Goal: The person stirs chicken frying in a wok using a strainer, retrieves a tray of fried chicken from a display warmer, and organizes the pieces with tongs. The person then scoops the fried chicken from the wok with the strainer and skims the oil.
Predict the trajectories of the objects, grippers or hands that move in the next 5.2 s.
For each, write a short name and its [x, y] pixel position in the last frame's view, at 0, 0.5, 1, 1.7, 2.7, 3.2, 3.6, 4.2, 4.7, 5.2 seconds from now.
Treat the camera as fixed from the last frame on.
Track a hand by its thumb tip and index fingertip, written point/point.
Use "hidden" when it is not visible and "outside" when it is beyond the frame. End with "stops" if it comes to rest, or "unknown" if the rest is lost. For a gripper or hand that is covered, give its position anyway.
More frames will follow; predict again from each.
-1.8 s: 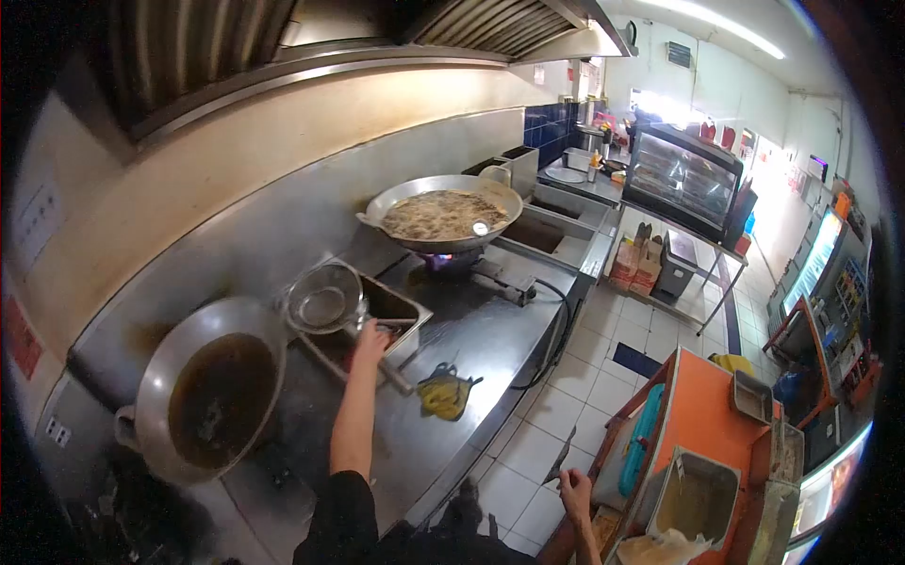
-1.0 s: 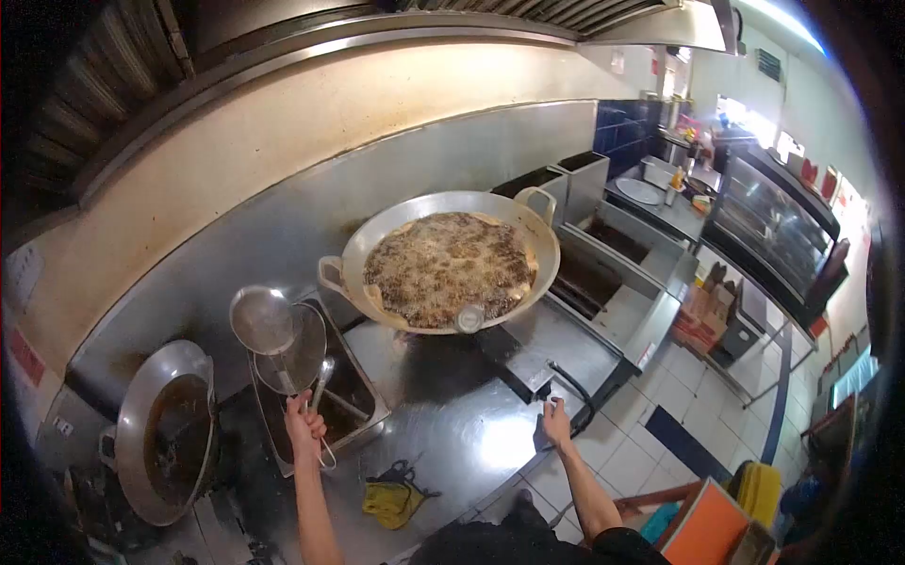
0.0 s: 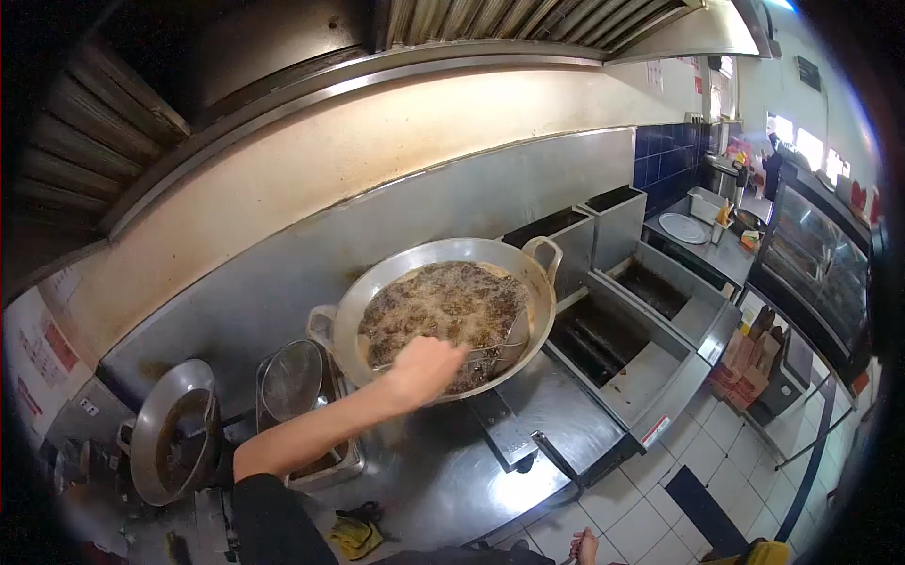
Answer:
small wire mesh skimmer: [509, 336] [464, 298] [431, 306] [334, 332] [417, 334] [485, 302] [497, 304] [465, 292] [392, 327] [385, 339]
left hand: [448, 363]/[454, 348] [440, 336]/[441, 336] [376, 345]/[383, 329] [285, 351]/[294, 334] [364, 357]/[367, 346] [381, 355]/[392, 331] [470, 339]/[483, 323] [424, 312]/[421, 313] [322, 355]/[335, 334] [332, 354]/[344, 343]
right hand: [587, 524]/[573, 534] [574, 521]/[566, 525] [578, 543]/[573, 546] [564, 545]/[559, 549] outside [566, 562]/outside outside outside [563, 553]/[562, 557] [563, 544]/[562, 548]

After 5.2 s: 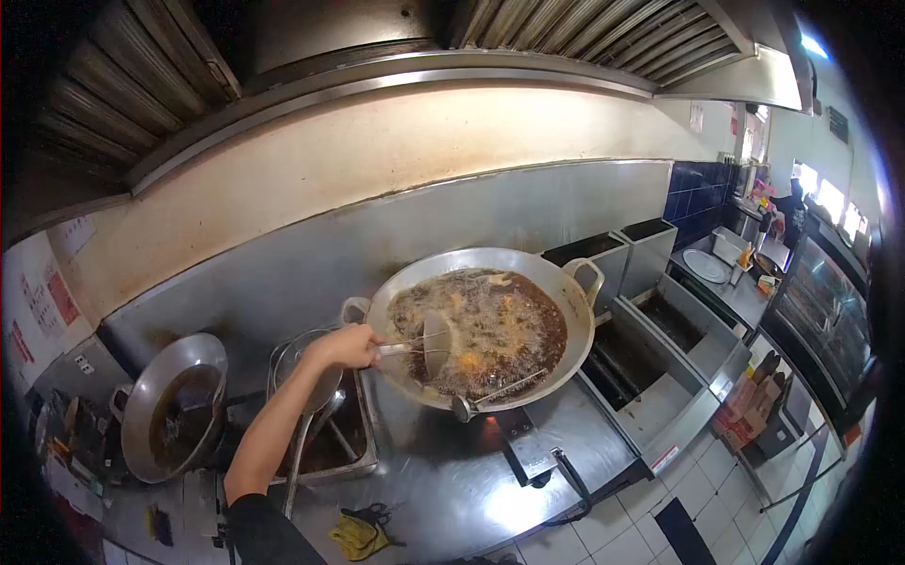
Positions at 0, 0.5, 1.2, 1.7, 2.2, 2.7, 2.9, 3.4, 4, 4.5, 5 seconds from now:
small wire mesh skimmer: [434, 345] [490, 318] [449, 341] [469, 286] [479, 315] [431, 341] [442, 326] [451, 346] [479, 301] [471, 341] [544, 324]
left hand: [376, 354]/[389, 343] [432, 338]/[444, 322] [390, 363]/[392, 355] [419, 311]/[418, 304] [431, 336]/[434, 326] [374, 357]/[374, 348] [395, 354]/[394, 346] [389, 362]/[405, 344] [424, 315]/[424, 314] [394, 335]/[406, 318] [526, 342]/[525, 340]
right hand: [559, 563]/outside [547, 480]/[547, 488] [483, 417]/[483, 401] [481, 392]/[485, 383] [487, 392]/[487, 384] [483, 392]/[487, 386] [480, 385]/[484, 380] [554, 406]/[553, 406] outside outside [572, 550]/[572, 553]

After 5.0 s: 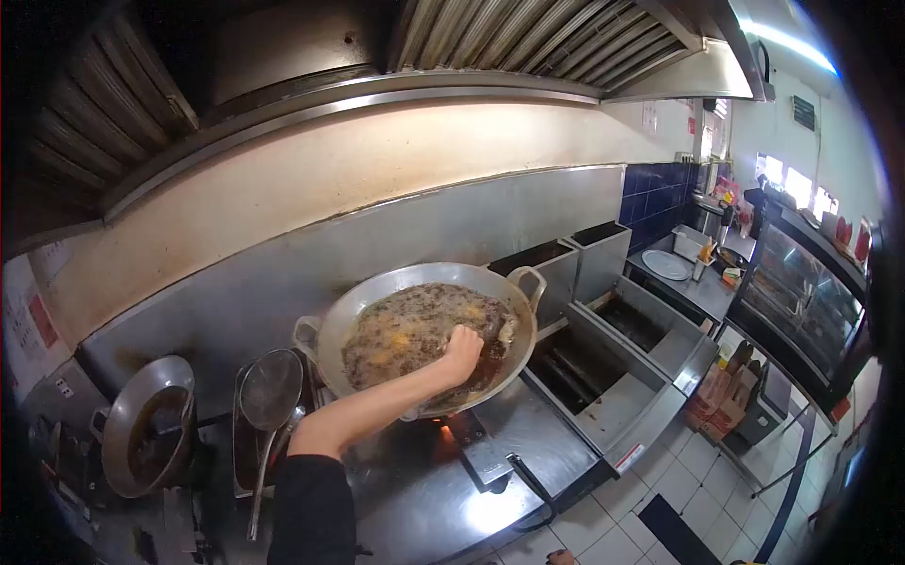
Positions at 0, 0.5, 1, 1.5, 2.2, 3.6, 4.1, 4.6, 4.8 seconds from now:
small wire mesh skimmer: [481, 332] [428, 323] [398, 341] [401, 345] hidden [381, 367] [392, 380] [277, 427] [272, 415]
left hand: [464, 350]/[463, 348] [401, 340]/[398, 335] [311, 368]/[317, 351] [337, 362]/[344, 350] unknown
right hand: [546, 554]/[547, 557] outside [531, 559]/[529, 562] outside unknown

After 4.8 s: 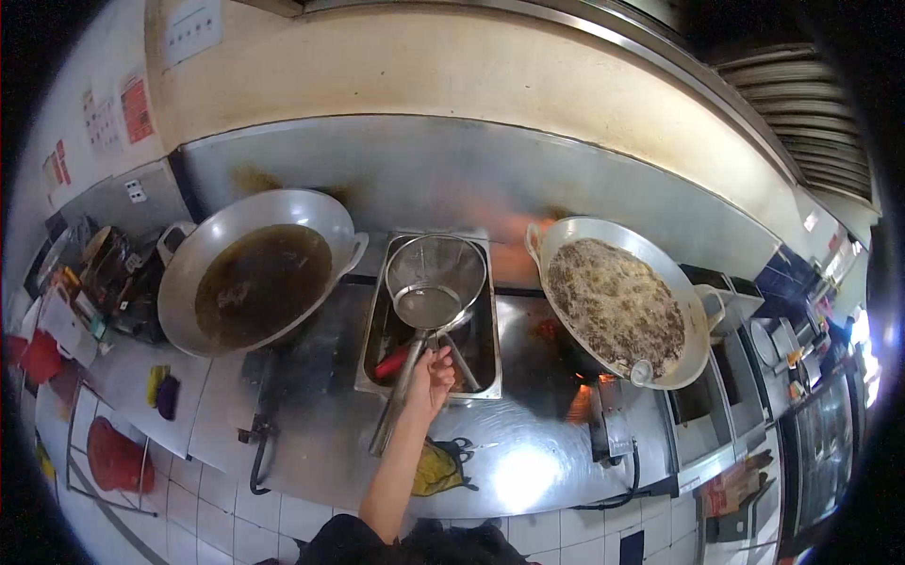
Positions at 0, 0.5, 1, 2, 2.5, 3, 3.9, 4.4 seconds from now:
small wire mesh skimmer: [427, 305] [428, 278] stops
red-handled metal tongs: [403, 353] [403, 353] [414, 342] [435, 368] [491, 395] hidden hidden hidden
left hand: [428, 349]/[448, 346] [519, 502]/[525, 500] [396, 352]/[394, 346] [430, 373]/[418, 372] [522, 403]/[513, 397] outside/[705, 559] unknown
right hand: [536, 551]/[529, 553] [549, 557]/[543, 560] outside [548, 557]/[540, 559] outside outside unknown

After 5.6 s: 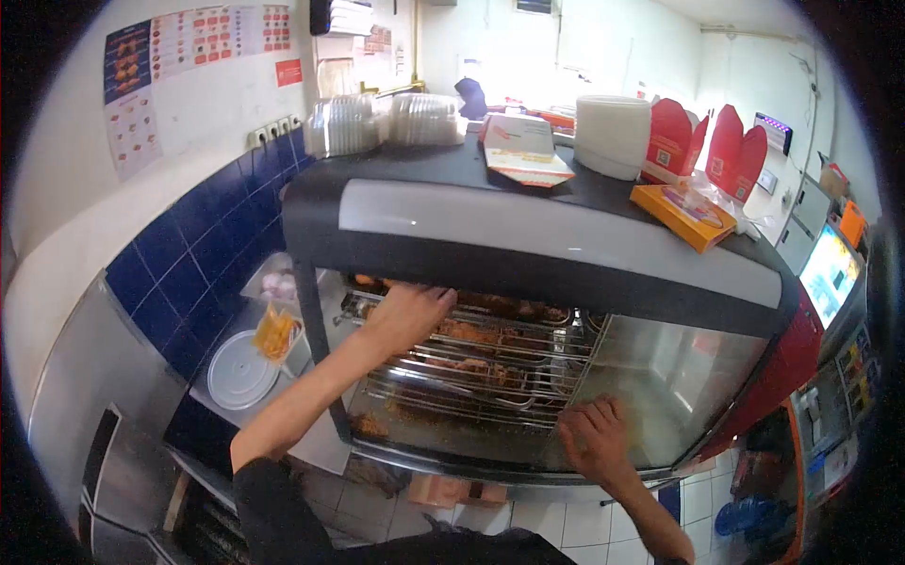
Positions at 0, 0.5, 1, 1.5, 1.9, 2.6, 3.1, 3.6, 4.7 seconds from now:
steel tray of fried chicken: [474, 302] [449, 340] [438, 362] [435, 448] [403, 476] [465, 502] [423, 484] [330, 401] [321, 394]
left hand: [440, 311]/[444, 300] [429, 381]/[444, 362] [299, 318]/[313, 322] [278, 450]/[287, 430] outside outside outside [413, 489]/[426, 481] [187, 446]/[178, 438]
right hand: [563, 426]/[567, 412] [596, 371]/[591, 382] [588, 414]/[587, 422] [601, 487]/[595, 487] [576, 411]/[568, 404] [526, 338]/[529, 345] [424, 368]/[436, 371] [436, 380]/[445, 398] [439, 414]/[442, 425]

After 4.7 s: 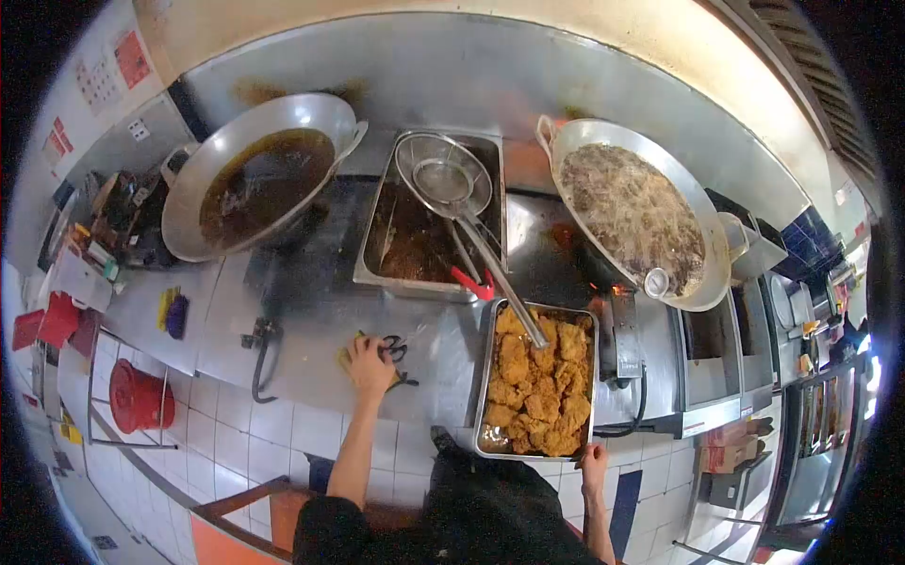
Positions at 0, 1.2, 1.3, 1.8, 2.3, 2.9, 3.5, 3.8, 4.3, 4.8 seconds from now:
red-handled metal tongs: [465, 266] [496, 401] [513, 407] [528, 376] [495, 372] [505, 380] [527, 366] [526, 366] [491, 362] [474, 362]
yellow cloth with black scissors: [372, 360] [406, 370] stops
left hand: [389, 350]/[385, 340] [486, 457]/[495, 468] [498, 453]/[509, 457] [533, 391]/[527, 390] [487, 398]/[468, 394] [502, 401]/[503, 409] [524, 380]/[510, 390] [518, 378]/[506, 384] [473, 381]/[468, 361] [453, 379]/[460, 353]
right hand: [589, 439]/[584, 446] [601, 452]/[594, 456] [600, 444]/[592, 450] [577, 432]/[578, 436] [566, 440]/[570, 441] [565, 442]/[567, 444] [567, 443]/[570, 443] [568, 444]/[571, 444] [571, 437]/[574, 436] [584, 429]/[585, 428]

